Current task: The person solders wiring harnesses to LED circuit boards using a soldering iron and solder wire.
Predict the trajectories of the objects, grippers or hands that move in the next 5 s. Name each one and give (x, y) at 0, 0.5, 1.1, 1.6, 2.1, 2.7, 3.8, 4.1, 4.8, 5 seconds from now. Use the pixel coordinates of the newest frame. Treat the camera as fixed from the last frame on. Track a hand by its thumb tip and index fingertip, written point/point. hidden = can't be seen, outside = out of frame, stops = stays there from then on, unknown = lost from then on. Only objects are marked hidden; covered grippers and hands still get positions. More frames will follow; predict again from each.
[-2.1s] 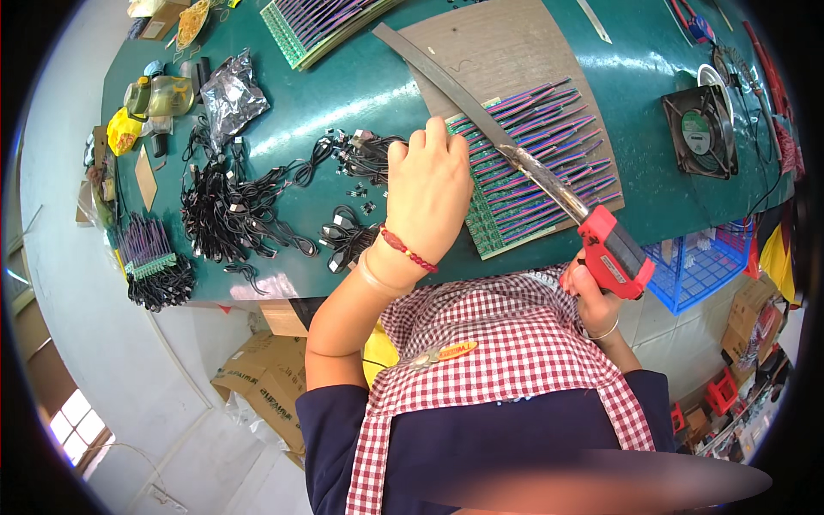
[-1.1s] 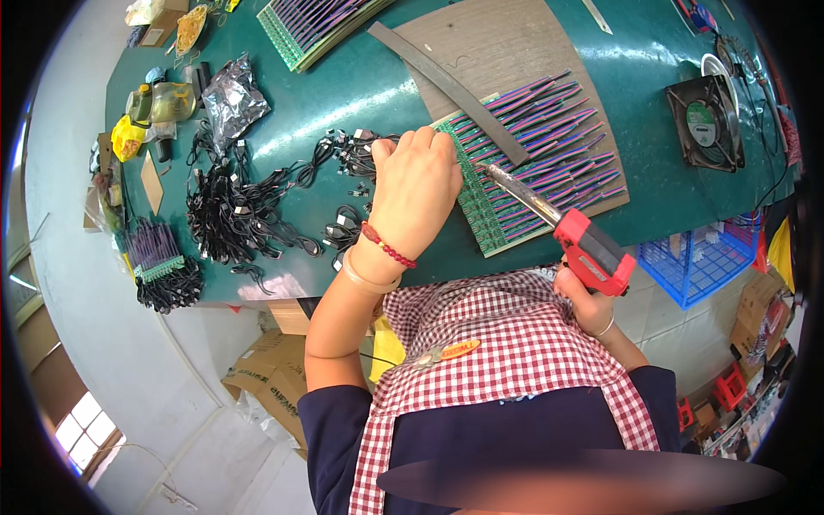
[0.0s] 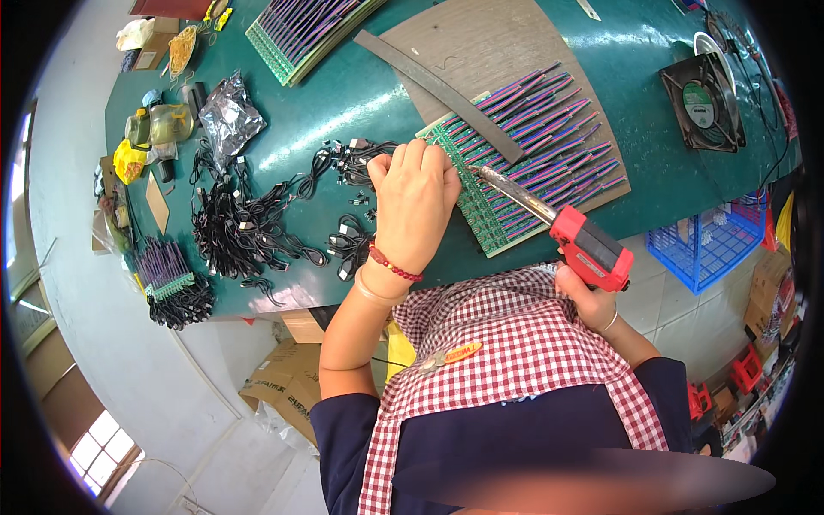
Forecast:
red soldering gun: (573, 232) (570, 232) (564, 233) (572, 234) (569, 232) (580, 230) (609, 219) (619, 200) (585, 176) (541, 171)
black USB cable: hidden hidden hidden hidden hidden hidden hidden (382, 242) (445, 236) (429, 217)
right hand: (556, 279)/(555, 260) (557, 273)/(558, 256) (551, 276)/(550, 261) (556, 276)/(555, 261) (553, 275)/(552, 263) (565, 270)/(564, 248) (583, 257)/(583, 228) (595, 242)/(592, 213) (542, 240)/(546, 190) (510, 243)/(504, 217)

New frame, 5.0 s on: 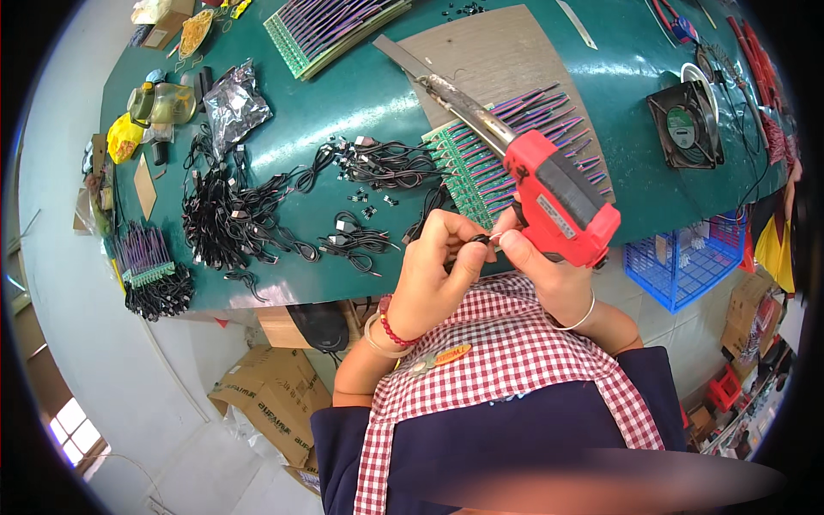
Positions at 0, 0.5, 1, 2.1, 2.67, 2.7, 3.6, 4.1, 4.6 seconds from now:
red soldering gun: (541, 174) (525, 159) (588, 213) (577, 234) (574, 237) (574, 238) (595, 227) (596, 219) (600, 217)
left hand: (478, 244)/(471, 234) (482, 234)/(477, 228) (453, 187)/(446, 189) (452, 186)/(444, 186) (452, 186)/(442, 186) (452, 186)/(442, 186) (460, 187)/(463, 182) (458, 185)/(457, 180) (468, 176)/(461, 177)
right hand: (510, 238)/(505, 214) (516, 225)/(525, 197) (572, 254)/(570, 246) (564, 272)/(566, 248) (562, 276)/(564, 252) (562, 277)/(563, 253) (577, 262)/(576, 247) (578, 253)/(577, 238) (580, 253)/(578, 239)

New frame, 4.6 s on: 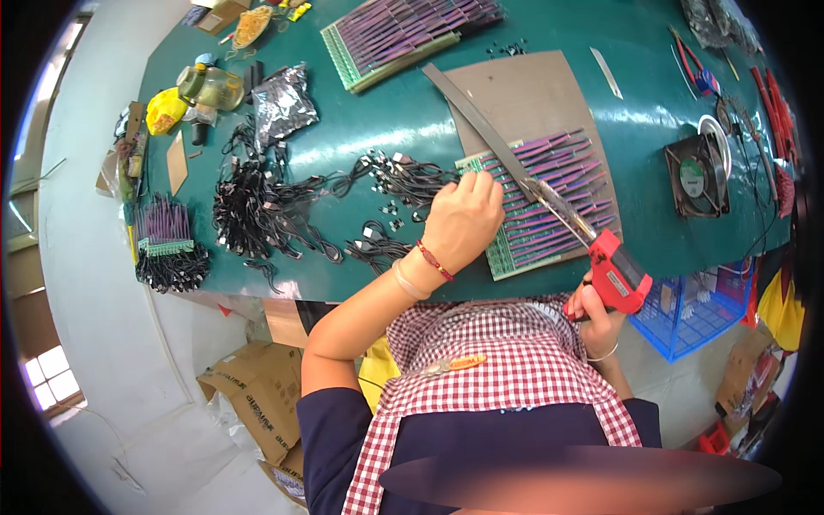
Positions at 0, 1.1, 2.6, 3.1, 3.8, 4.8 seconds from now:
red soldering gun: (608, 255) (582, 273) (608, 263) (597, 271) (569, 273) (589, 271)
left hand: (492, 205)/(487, 205) (480, 212)/(478, 209) (483, 216)/(478, 211) (474, 210)/(470, 208) (475, 211)/(473, 208) (460, 230)/(450, 222)
right hand: (586, 287)/(586, 274) (567, 304)/(569, 292) (588, 294)/(588, 280) (580, 302)/(580, 288) (560, 304)/(558, 308) (570, 302)/(572, 281)

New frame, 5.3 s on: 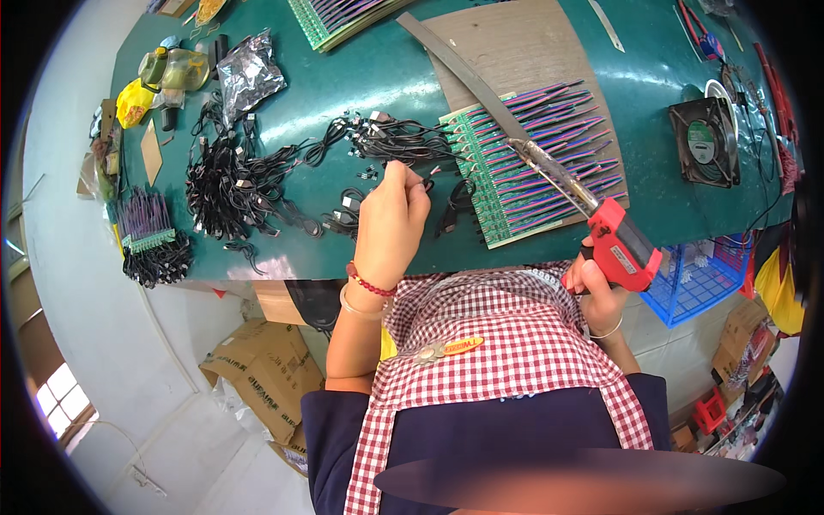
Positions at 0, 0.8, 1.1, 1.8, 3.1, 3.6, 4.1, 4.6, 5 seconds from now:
red soldering gun: (609, 228) (570, 175) (620, 171) (586, 232) (587, 242) (586, 246) (579, 248) (588, 247) (595, 244)
black USB cable: (424, 185) (509, 245) (478, 199) hidden hidden hidden hidden hidden hidden
left hand: (419, 186)/(412, 183) (512, 251)/(509, 238) (474, 204)/(467, 200) (469, 174)/(465, 173) (468, 172)/(461, 168) (467, 175)/(461, 171) (468, 181)/(464, 174) unknown
right hand: (585, 262)/(586, 236) (537, 234)/(545, 211) (579, 216)/(589, 183) (571, 271)/(576, 246) (569, 280)/(575, 256) (568, 283)/(573, 261) (563, 287)/(566, 267) (568, 285)/(572, 264) (573, 280)/(580, 252)

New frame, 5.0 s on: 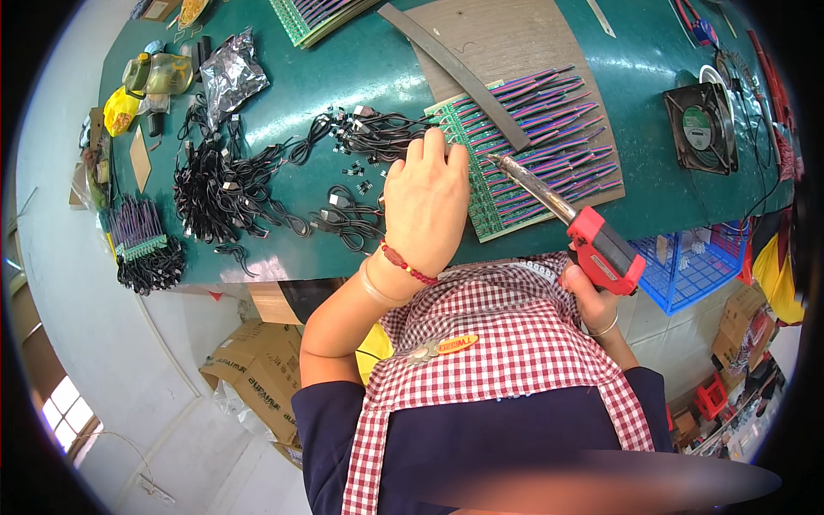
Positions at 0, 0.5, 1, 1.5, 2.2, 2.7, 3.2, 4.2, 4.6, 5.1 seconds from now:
red soldering gun: (590, 234) (608, 220) (620, 219) (581, 179) (525, 193) (540, 172) (569, 171) (597, 214) (583, 240) (577, 246)
black USB cable: (350, 210) (361, 221) (368, 215) (461, 235) (503, 241) (497, 245) (486, 244) (459, 199) (458, 191) (460, 189)
left hand: (455, 174)/(451, 167) (345, 224)/(346, 208) (361, 218)/(363, 202) (453, 242)/(446, 232) (499, 259)/(504, 238) (504, 234)/(503, 228) (495, 224)/(493, 220) (448, 188)/(452, 177) (445, 181)/(450, 173) (449, 177)/(453, 169)
right hand: (568, 271)/(575, 243) (581, 256)/(586, 229) (591, 252)/(592, 225) (540, 242)/(547, 193) (520, 234)/(536, 195) (520, 228)/(541, 195) (532, 225)/(540, 203) (567, 250)/(573, 221) (563, 278)/(566, 257) (559, 280)/(562, 263)

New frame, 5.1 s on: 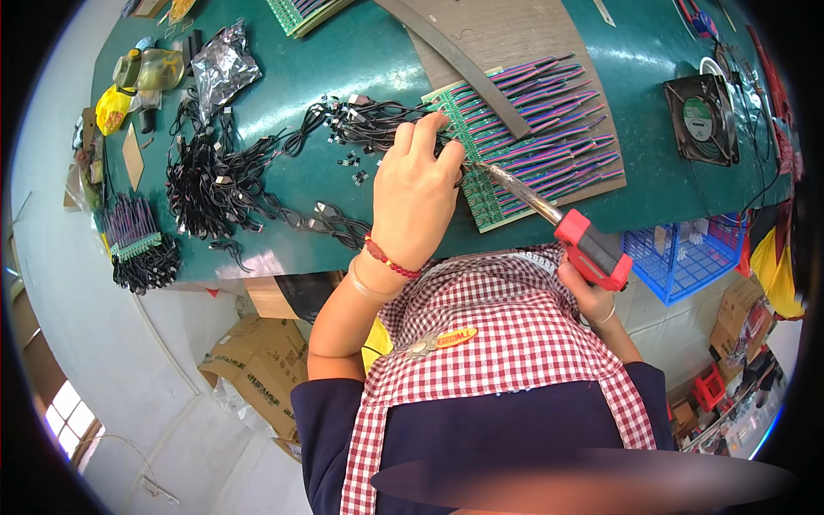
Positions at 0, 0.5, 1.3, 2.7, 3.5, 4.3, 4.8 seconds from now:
red soldering gun: (577, 236) (576, 235) (585, 238) (579, 244) (585, 242) (614, 221) (623, 216)
black USB cable: (458, 178) (459, 177) hidden (466, 187) (467, 186) (428, 183) (428, 183)
black USB cable: (342, 227) (342, 227) (342, 227) (342, 227) (342, 227) (356, 236) (375, 216)
right hand: (560, 270)/(562, 252) (559, 268)/(563, 252) (562, 270)/(567, 257) (559, 277)/(564, 265) (563, 274)/(567, 259) (585, 255)/(588, 226) (591, 251)/(592, 222)

